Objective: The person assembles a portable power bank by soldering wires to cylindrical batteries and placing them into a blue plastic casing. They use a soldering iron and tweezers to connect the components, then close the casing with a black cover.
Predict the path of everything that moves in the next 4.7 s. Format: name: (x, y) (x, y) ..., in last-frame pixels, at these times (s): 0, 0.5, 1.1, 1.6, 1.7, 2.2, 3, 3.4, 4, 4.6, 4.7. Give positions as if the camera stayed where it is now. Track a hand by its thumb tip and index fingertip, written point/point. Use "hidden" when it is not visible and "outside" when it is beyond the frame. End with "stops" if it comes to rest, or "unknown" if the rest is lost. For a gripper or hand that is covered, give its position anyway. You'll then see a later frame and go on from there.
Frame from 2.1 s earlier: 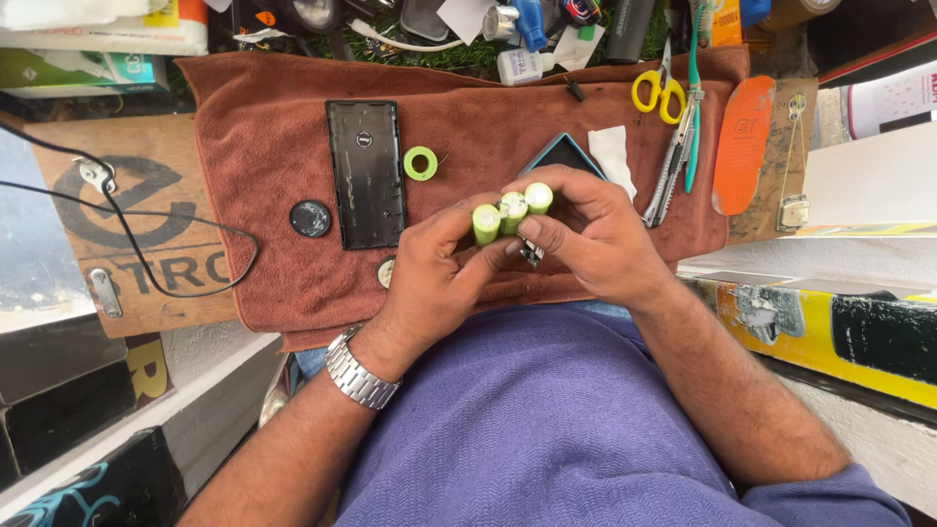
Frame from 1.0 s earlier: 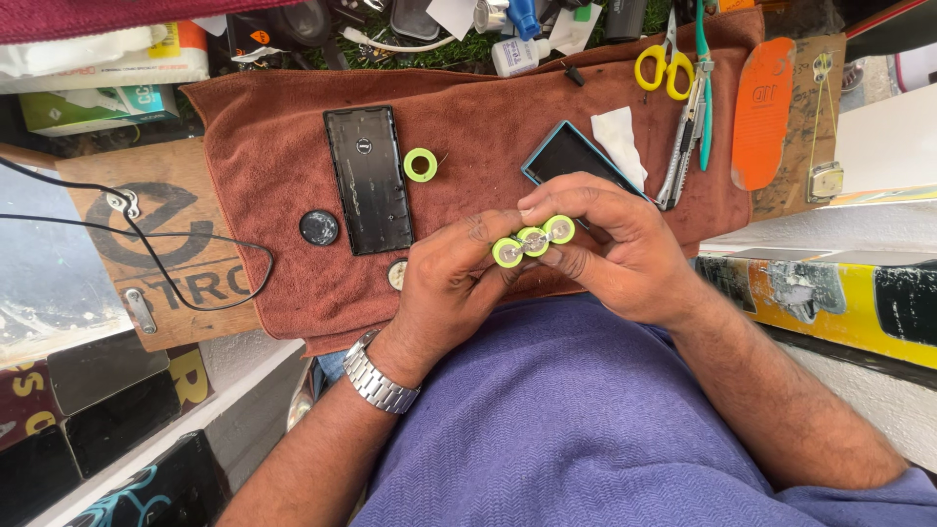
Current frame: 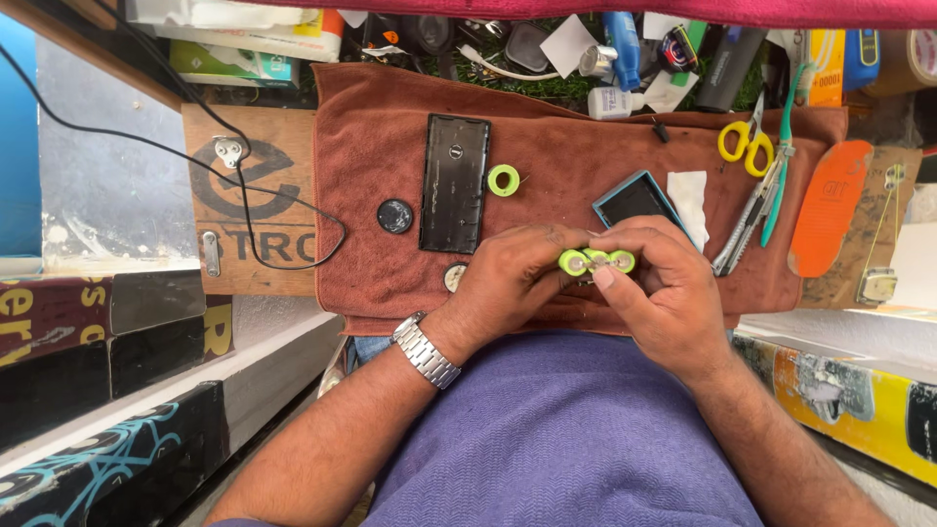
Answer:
green battery pack with attached circuit board: (597, 262) (596, 259) (584, 249) (570, 247) (571, 240) (571, 264) (582, 250) stops
blue soldering iron: hidden hidden hidden hidden outside (386, 182) (486, 216) (472, 224) (485, 232) stops
left hand: (577, 272)/(590, 238) (586, 285)/(583, 234) outside outside outside (370, 203)/(334, 156) (479, 213)/(468, 183) (469, 218)/(449, 203) (497, 235)/(467, 214) (496, 227)/(456, 216) (495, 226)/(451, 220)
right hand: (602, 274)/(599, 249) (603, 259)/(597, 244) (590, 256)/(588, 237) (568, 270)/(577, 233) (566, 264)/(577, 226) (564, 279)/(571, 251) (570, 264)/(581, 236) stops

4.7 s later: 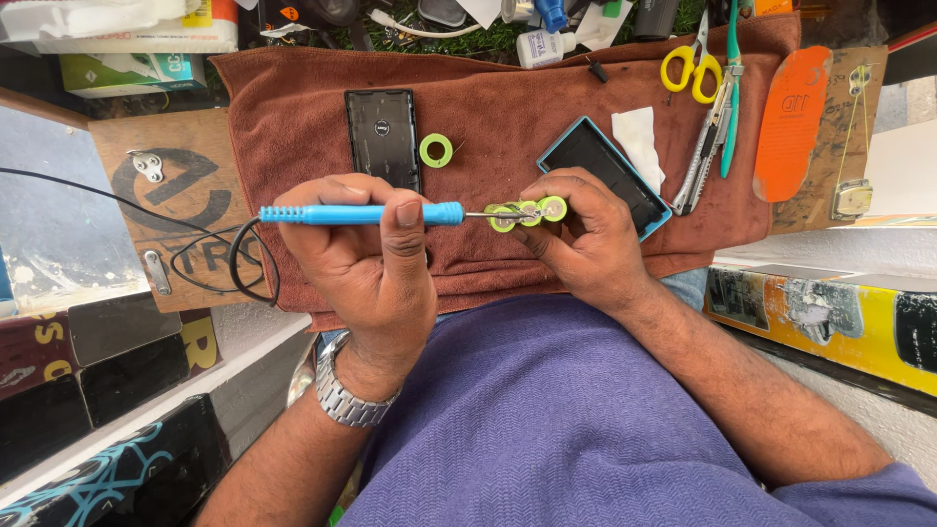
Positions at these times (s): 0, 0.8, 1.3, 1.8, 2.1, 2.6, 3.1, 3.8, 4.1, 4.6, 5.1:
left hand: (405, 202)/(358, 203) (409, 192)/(359, 199) (408, 181)/(361, 192) (403, 171)/(355, 197) (399, 179)/(353, 201) (401, 175)/(354, 201) (401, 174)/(356, 196) (393, 180)/(347, 203) (400, 179)/(352, 203) (400, 184)/(351, 208) (418, 187)/(359, 211)

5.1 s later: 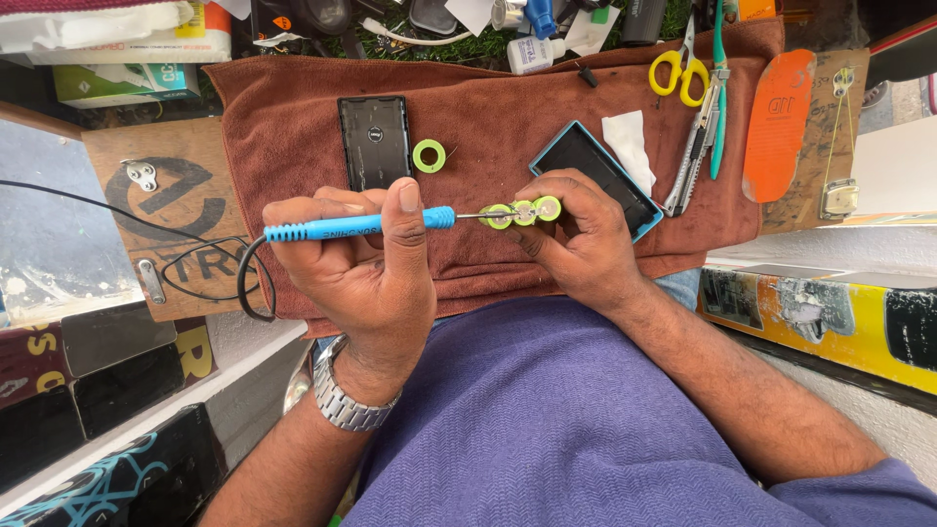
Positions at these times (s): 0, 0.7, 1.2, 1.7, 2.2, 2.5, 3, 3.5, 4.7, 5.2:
green battery pack with attached circuit board: (521, 212) (524, 214) (526, 215) (512, 215) (514, 214) (512, 213) (516, 212) (519, 208) (505, 225) (514, 231)
blue soldering iron: (387, 222) (388, 230) (392, 227) (216, 213) hidden outside outside hidden hidden hidden
left hand: (410, 191)/(351, 216) (413, 198)/(353, 223) (416, 200)/(358, 217) (180, 222)/(155, 246) unknown
right hand: (509, 231)/(517, 201) (511, 230)/(518, 203) (514, 232)/(521, 203) (506, 232)/(509, 205) (509, 235)/(512, 204) (508, 234)/(509, 205) (513, 234)/(514, 205) (514, 230)/(518, 200) (518, 250)/(507, 207) (526, 231)/(509, 218)

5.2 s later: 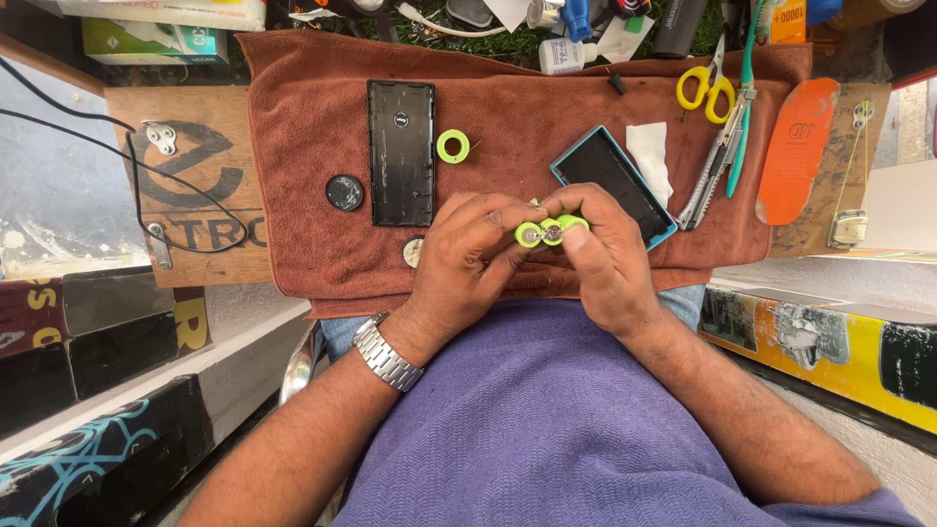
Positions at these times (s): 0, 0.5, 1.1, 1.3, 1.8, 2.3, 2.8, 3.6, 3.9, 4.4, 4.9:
green battery pack with attached circuit board: (550, 231) (548, 225) (533, 191) (519, 183) (529, 203) (527, 205) (563, 159) (719, 184) (695, 189) (690, 174) (583, 169)
blue plastic power bank casing: (613, 189) (613, 189) (613, 189) (613, 189) (613, 189) (613, 189) (613, 189) (613, 189) (615, 196) (597, 200) (634, 197)
left hand: (531, 244)/(540, 213) (529, 239)/(535, 210) (514, 223)/(513, 169) (510, 215)/(505, 184) (522, 235)/(522, 202) (521, 233)/(520, 189) (403, 159)/(402, 130) (536, 240)/(544, 199) (564, 220)/(621, 151) (532, 196)/(596, 135) (592, 197)/(581, 143)
right hand: (564, 232)/(545, 218) (551, 222)/(543, 213) (536, 207)/(533, 178) (527, 200)/(523, 171) (531, 205)/(539, 140) (531, 207)/(534, 142) (596, 137)/(608, 101) (753, 166)/(744, 134) (729, 179)/(775, 129) (722, 165)/(761, 119) (646, 145)/(640, 95)

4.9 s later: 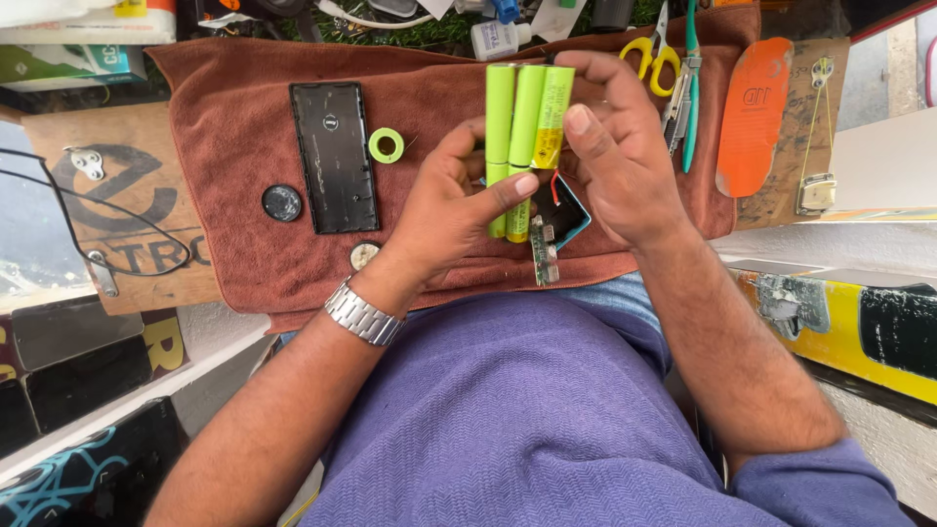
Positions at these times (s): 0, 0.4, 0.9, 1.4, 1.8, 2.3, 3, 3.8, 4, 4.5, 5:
green battery pack with attached circuit board: (523, 149) (464, 138) (474, 154) (492, 151) (531, 116) (525, 132) (530, 146) (603, 167) (606, 165) (608, 193) (578, 250)
left hand: (534, 177)/(521, 123) (487, 158)/(465, 119) (482, 141)/(474, 119) (501, 141)/(487, 111) (546, 104)/(527, 62) (535, 104)/(519, 85) (542, 114)/(530, 96) (620, 173)/(620, 135) (627, 175)/(630, 138) (578, 228)/(597, 171) (516, 231)/(509, 203)
right hand: (578, 118)/(569, 67) (545, 234)/(533, 200) (540, 236)/(549, 204) (544, 227)/(536, 202) (569, 199)/(581, 179) (557, 221)/(577, 194) (550, 239)/(567, 220) (556, 242)/(556, 231) (617, 210)/(630, 213) (634, 190)/(636, 164) (609, 295)/(588, 249)

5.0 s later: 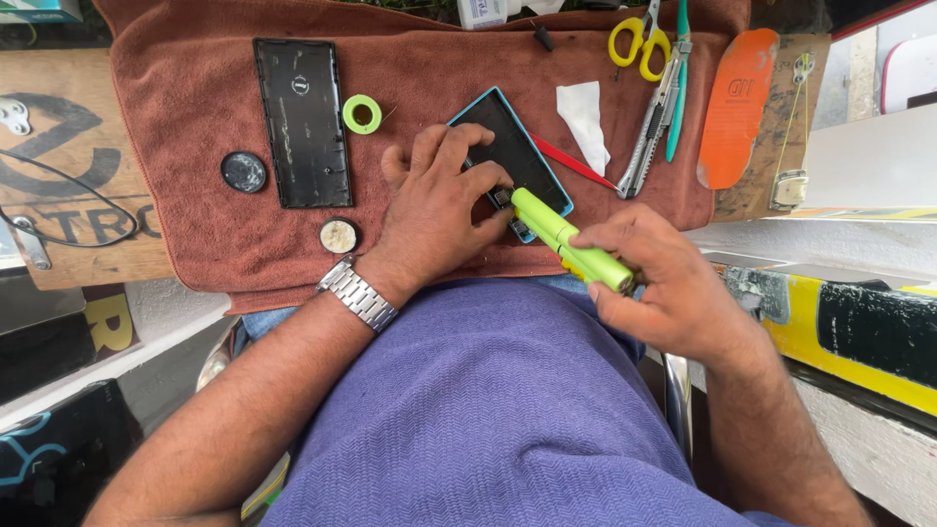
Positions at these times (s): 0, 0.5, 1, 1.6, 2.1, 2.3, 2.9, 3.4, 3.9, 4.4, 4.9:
green battery pack with attached circuit board: (571, 243) (553, 161) (547, 172) (550, 181) (533, 181) (528, 158) (510, 163) (509, 155) (507, 158) (513, 160) (516, 159)
left hand: (506, 220)/(502, 191) (506, 214)/(499, 175) (498, 214)/(484, 166) (526, 223)/(485, 174) (529, 224)/(486, 170) (529, 230)/(484, 171) (527, 225)/(464, 144) (526, 226)/(470, 139) (523, 229)/(472, 121) (509, 218)/(475, 121) (510, 214)/(475, 120)
right hand: (600, 290)/(582, 242) (555, 178)/(552, 122) (556, 187)/(530, 161) (564, 199)/(532, 176) (540, 195)/(514, 162) (522, 152)/(493, 120) (492, 141)/(460, 109) (514, 139)/(500, 109) (516, 158)/(513, 103) (560, 207)/(557, 185) (546, 229)/(556, 208)

